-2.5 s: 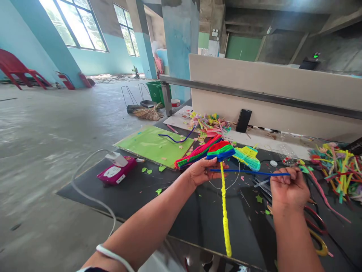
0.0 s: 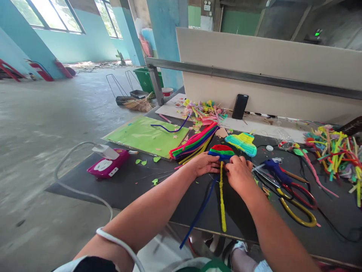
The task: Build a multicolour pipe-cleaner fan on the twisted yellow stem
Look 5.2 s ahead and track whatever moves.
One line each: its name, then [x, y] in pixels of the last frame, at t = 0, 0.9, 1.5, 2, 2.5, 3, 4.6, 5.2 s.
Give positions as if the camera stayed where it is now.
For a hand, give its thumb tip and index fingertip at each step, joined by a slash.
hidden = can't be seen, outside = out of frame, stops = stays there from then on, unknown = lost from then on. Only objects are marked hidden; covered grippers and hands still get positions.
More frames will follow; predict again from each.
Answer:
multicolour pipe-cleaner fan with yellow stem: [221, 168] [224, 172] [226, 176] [230, 179] [232, 177] [232, 176] [242, 166] [235, 167]
blue pipe cleaner: [208, 196] [202, 178] [217, 176] [224, 177] [232, 162] [235, 158] [247, 155] [248, 157]
left hand: [221, 159]/[222, 158] [225, 168]/[222, 170] [202, 173]/[213, 168] [198, 175]/[201, 176] [236, 154]/[235, 154] [239, 156]/[236, 149] unknown
right hand: [229, 171]/[228, 173] [233, 164]/[232, 160] [242, 155]/[242, 158] [247, 153]/[242, 156] [240, 157]/[236, 153] [240, 157]/[237, 159] [258, 151]/[256, 152] [255, 151]/[253, 151]

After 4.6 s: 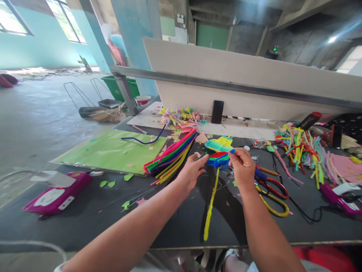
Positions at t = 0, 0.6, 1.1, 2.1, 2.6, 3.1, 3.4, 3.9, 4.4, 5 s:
multicolour pipe-cleaner fan with yellow stem: [218, 171] [214, 172] [212, 179] [208, 183] [208, 181] [208, 180] [208, 180] [208, 180] [208, 180] [208, 174]
blue pipe cleaner: [222, 159] [224, 160] [217, 163] [214, 167] [216, 162] [215, 160] [214, 160] [213, 160] [213, 158] [210, 158]
right hand: [231, 154]/[230, 155] [229, 155]/[227, 154] [223, 157]/[222, 157] [220, 161]/[218, 162] [218, 162]/[216, 163] [218, 157]/[217, 159] [217, 156]/[215, 158] [215, 156]/[212, 157] [217, 157]/[215, 155] [213, 168]/[212, 168]

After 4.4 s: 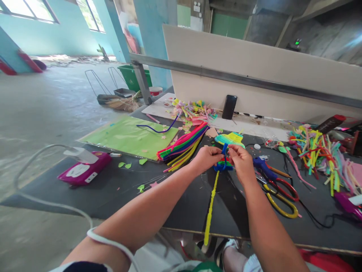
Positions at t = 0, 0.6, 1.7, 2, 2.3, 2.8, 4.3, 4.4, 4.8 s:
multicolour pipe-cleaner fan with yellow stem: [218, 172] [218, 167] [215, 165] [217, 165] [218, 163] [217, 163] [229, 158] [227, 156] [223, 148]
blue pipe cleaner: [225, 152] [221, 152] [217, 145] [222, 154] [224, 158] [223, 159] [227, 151] [227, 149] [222, 144]
left hand: [224, 157]/[223, 160] [221, 150]/[220, 152] [225, 152]/[224, 154] [216, 154]/[222, 154] [213, 154]/[215, 157] [208, 155]/[209, 158] [220, 149]/[222, 146] [219, 146]/[219, 145] [214, 140]/[216, 138]
right hand: [230, 151]/[227, 149] [223, 161]/[222, 162] [222, 159]/[217, 154] [221, 156]/[218, 153] [226, 157]/[223, 158] [229, 159]/[227, 163] [240, 153]/[239, 156] [241, 153]/[244, 150] [226, 156]/[225, 150]

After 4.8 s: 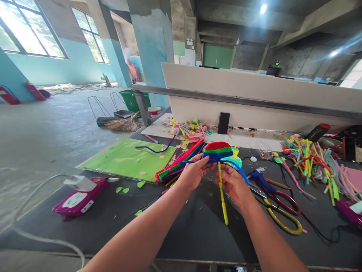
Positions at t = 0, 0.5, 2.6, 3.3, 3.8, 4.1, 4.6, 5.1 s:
multicolour pipe-cleaner fan with yellow stem: [219, 165] [222, 167] [225, 170] [231, 170] [226, 165] [225, 167] [233, 169] [234, 170]
blue pipe cleaner: [217, 161] [221, 163] [224, 166] [230, 168] [222, 163] [221, 164] [228, 168] [230, 168]
left hand: [210, 158]/[211, 156] [221, 168]/[221, 168] [227, 173]/[225, 166] [222, 179]/[224, 171] [214, 161]/[214, 164] [213, 160]/[213, 165] [219, 169]/[222, 169] [218, 165]/[218, 169]
right hand: [222, 173]/[221, 166] [221, 173]/[222, 171] [228, 171]/[226, 171] [233, 170]/[228, 170] [255, 167]/[255, 160] [231, 173]/[226, 169] [235, 173]/[232, 173] [236, 172]/[233, 176]

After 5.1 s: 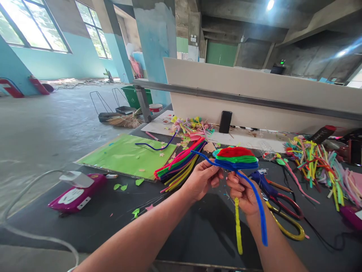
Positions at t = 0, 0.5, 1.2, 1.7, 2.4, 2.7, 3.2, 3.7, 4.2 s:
multicolour pipe-cleaner fan with yellow stem: [236, 171] [235, 171] [230, 173] [231, 173] [235, 169] [236, 174] [234, 175] [228, 177] [228, 176]
blue pipe cleaner: [232, 169] [231, 169] [229, 172] [229, 173] [234, 168] [240, 172] [235, 172] [231, 174] [228, 174]
left hand: [219, 165]/[219, 169] [220, 167]/[219, 171] [229, 175]/[229, 179] [229, 176]/[231, 181] [210, 177]/[199, 181] [242, 181]/[254, 166] [239, 174]/[242, 173] [250, 174]/[236, 171] [246, 171]/[236, 170]
right hand: [238, 173]/[235, 177] [235, 173]/[233, 176] [231, 176]/[230, 178] [231, 177]/[232, 180] [237, 172]/[234, 172] [234, 175]/[233, 175] [228, 180]/[229, 182] stops

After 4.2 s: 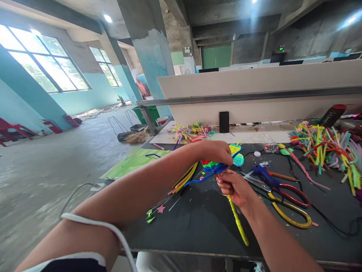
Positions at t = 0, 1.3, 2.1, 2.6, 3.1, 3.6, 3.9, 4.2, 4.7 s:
blue pipe cleaner: [218, 169] [227, 166] [221, 170] [221, 170] [220, 171] [219, 172] [219, 171] [219, 172] [210, 175]
left hand: [231, 165]/[223, 165] [235, 170]/[240, 171] [231, 165]/[235, 167] [229, 166]/[236, 164] [231, 167]/[235, 167] [231, 164]/[238, 164] [235, 167]/[245, 161] [215, 146]/[223, 137] [213, 161]/[216, 162]

